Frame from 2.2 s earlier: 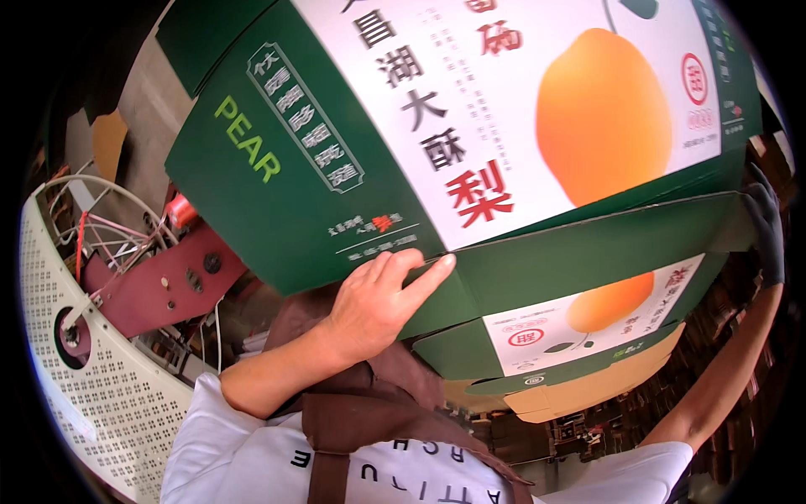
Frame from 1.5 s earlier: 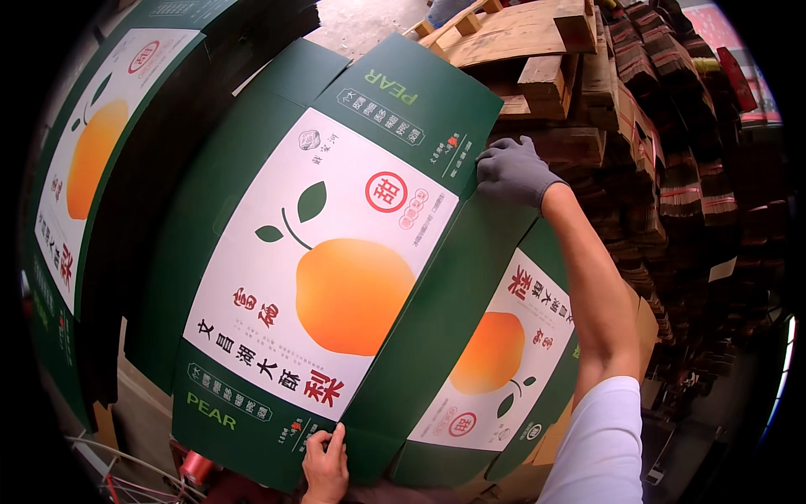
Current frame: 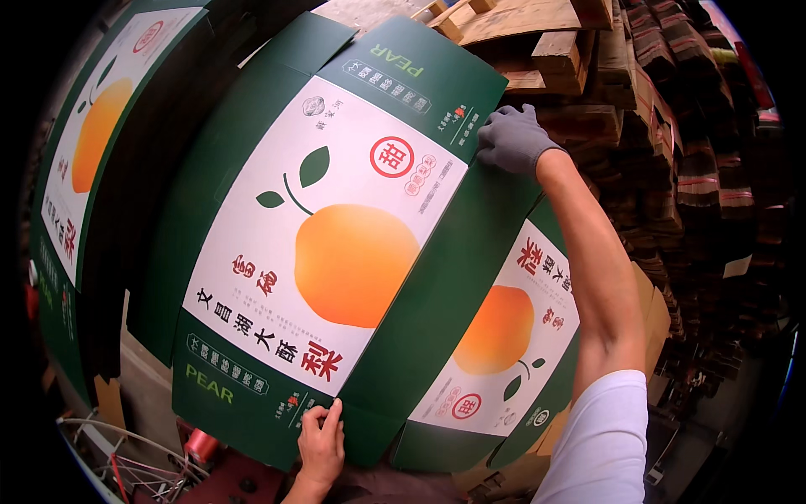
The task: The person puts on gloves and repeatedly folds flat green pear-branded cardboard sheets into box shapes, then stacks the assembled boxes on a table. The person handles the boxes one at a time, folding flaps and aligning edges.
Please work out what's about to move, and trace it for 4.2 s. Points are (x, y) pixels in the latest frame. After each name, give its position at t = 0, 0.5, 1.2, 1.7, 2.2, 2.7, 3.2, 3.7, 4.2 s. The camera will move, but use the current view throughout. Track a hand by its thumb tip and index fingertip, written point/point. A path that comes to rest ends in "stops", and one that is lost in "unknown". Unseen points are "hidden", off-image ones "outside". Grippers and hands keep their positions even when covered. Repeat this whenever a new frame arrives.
left hand: (340, 427)/(338, 404) (341, 426)/(339, 404) (342, 429)/(342, 406) (343, 428)/(342, 407) (340, 429)/(340, 407) (342, 424)/(340, 402) (340, 427)/(339, 405) (350, 415)/(349, 392) (111, 340)/(82, 309)
right hand: (487, 157)/(490, 151) (490, 153)/(492, 149) (498, 152)/(500, 149) (499, 153)/(503, 149) (490, 152)/(495, 149) (438, 209)/(442, 168) (431, 143)/(442, 106) (365, 260)/(390, 219) (333, 342)/(356, 300)

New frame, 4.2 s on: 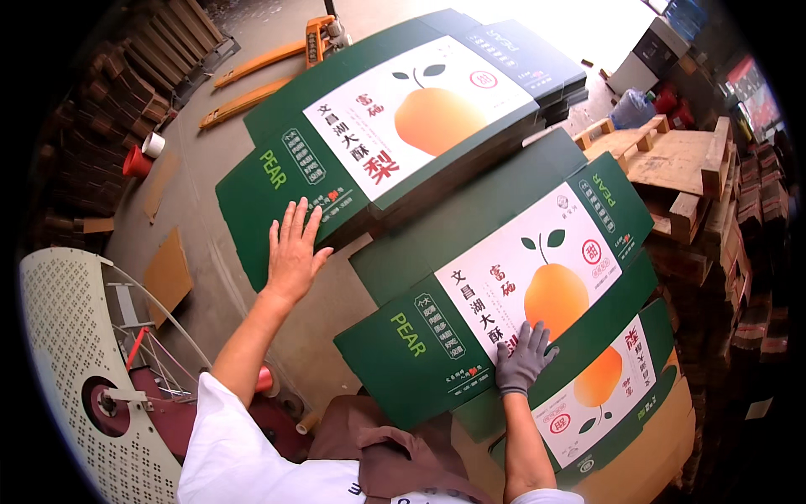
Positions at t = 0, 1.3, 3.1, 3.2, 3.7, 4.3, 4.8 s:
green cardboard sheet with PEAR lettering: (416, 113) (544, 275) (532, 296) stops
green pear-printed cardboard sheet with rounded flaps and brown back: (655, 454) (655, 454) (678, 420) (657, 392) (607, 376) (592, 399) (595, 402)
left hand: (334, 255)/(331, 215) (439, 401)/(458, 384) (569, 389)/(559, 394) (571, 379)/(568, 406) (517, 411)/(507, 404) (489, 419)/(486, 410) (484, 408)/(497, 389)
right hand: (502, 347)/(531, 326) (547, 331)/(545, 327) outside (589, 476)/(593, 479) (601, 388)/(605, 373) (643, 281)/(642, 280) (653, 277)/(653, 275)

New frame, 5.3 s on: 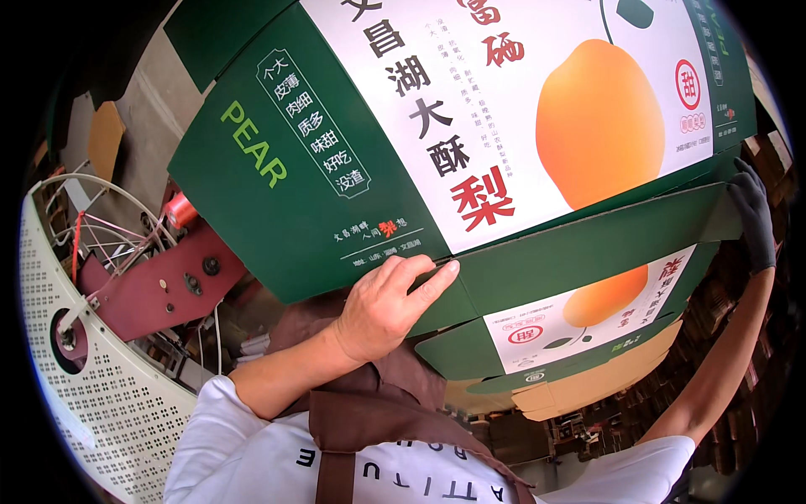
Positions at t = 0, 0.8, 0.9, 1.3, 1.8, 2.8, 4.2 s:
green pear-printed cardboard sheet with rounded flaps and brown back: (593, 307) (596, 306) (596, 305) (600, 306) (600, 303) (609, 299) (601, 301)

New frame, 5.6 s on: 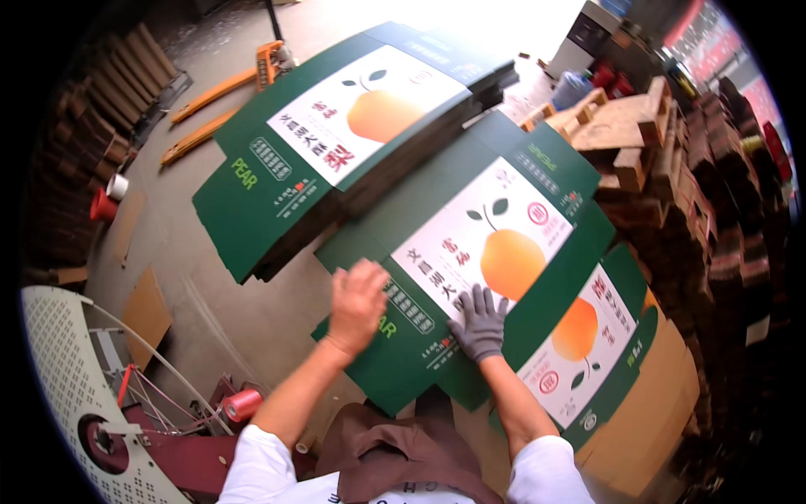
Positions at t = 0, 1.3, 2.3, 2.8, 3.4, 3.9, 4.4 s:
green cardboard sheet with PEAR lettering: (368, 113) (474, 296) (492, 242) stops
green pear-printed cardboard sheet with rounded flaps and brown back: (645, 409) (645, 409) (645, 409) (639, 413) (660, 422) (693, 336) (596, 340)
left hand: (384, 298)/(384, 274) (395, 434)/(410, 417) (463, 371)/(476, 345) (463, 370)/(476, 332) (492, 388)/(503, 352) (543, 347)/(541, 357) (506, 363)/(497, 364)
right hand: (450, 324)/(467, 294) (508, 332)/(509, 322) (603, 455)/(599, 455) (601, 461)/(600, 466) (642, 474)/(642, 473) (636, 444)/(645, 434) (526, 423)/(536, 413)

